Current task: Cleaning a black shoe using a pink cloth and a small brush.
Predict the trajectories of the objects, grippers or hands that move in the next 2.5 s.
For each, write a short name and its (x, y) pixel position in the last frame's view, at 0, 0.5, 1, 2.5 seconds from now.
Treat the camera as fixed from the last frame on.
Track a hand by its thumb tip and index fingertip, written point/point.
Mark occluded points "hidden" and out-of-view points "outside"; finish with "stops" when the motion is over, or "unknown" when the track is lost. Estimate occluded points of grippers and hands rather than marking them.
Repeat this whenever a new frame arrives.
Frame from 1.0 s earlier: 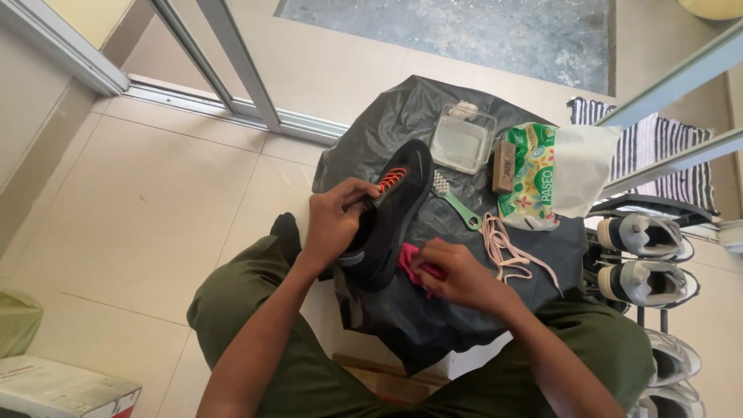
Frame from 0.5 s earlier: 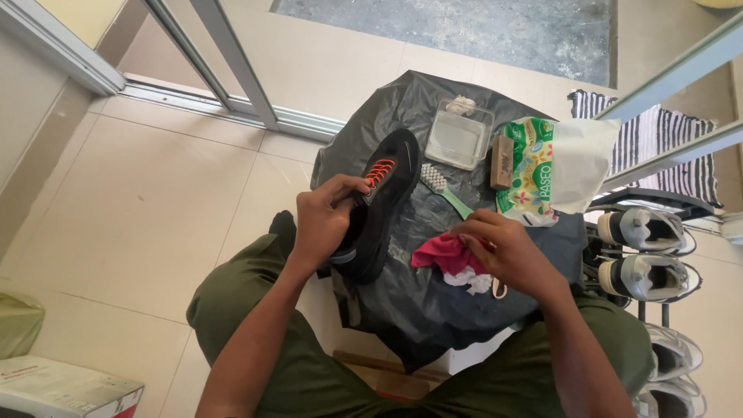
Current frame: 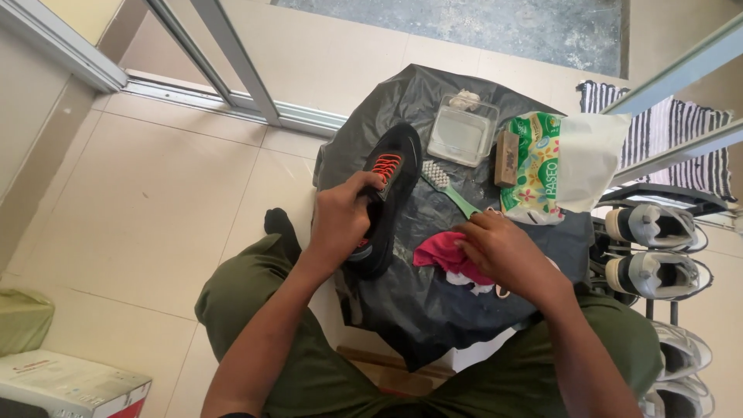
pink cloth: (448, 253) (450, 261) (450, 274) (450, 274)
left hand: (362, 191)/(382, 187) (388, 208)/(408, 199) (373, 214)/(372, 180) (409, 269)/(405, 253)
right hand: (460, 246)/(454, 234) (433, 260)/(437, 249) (442, 230)/(441, 205) (418, 219)/(418, 222)

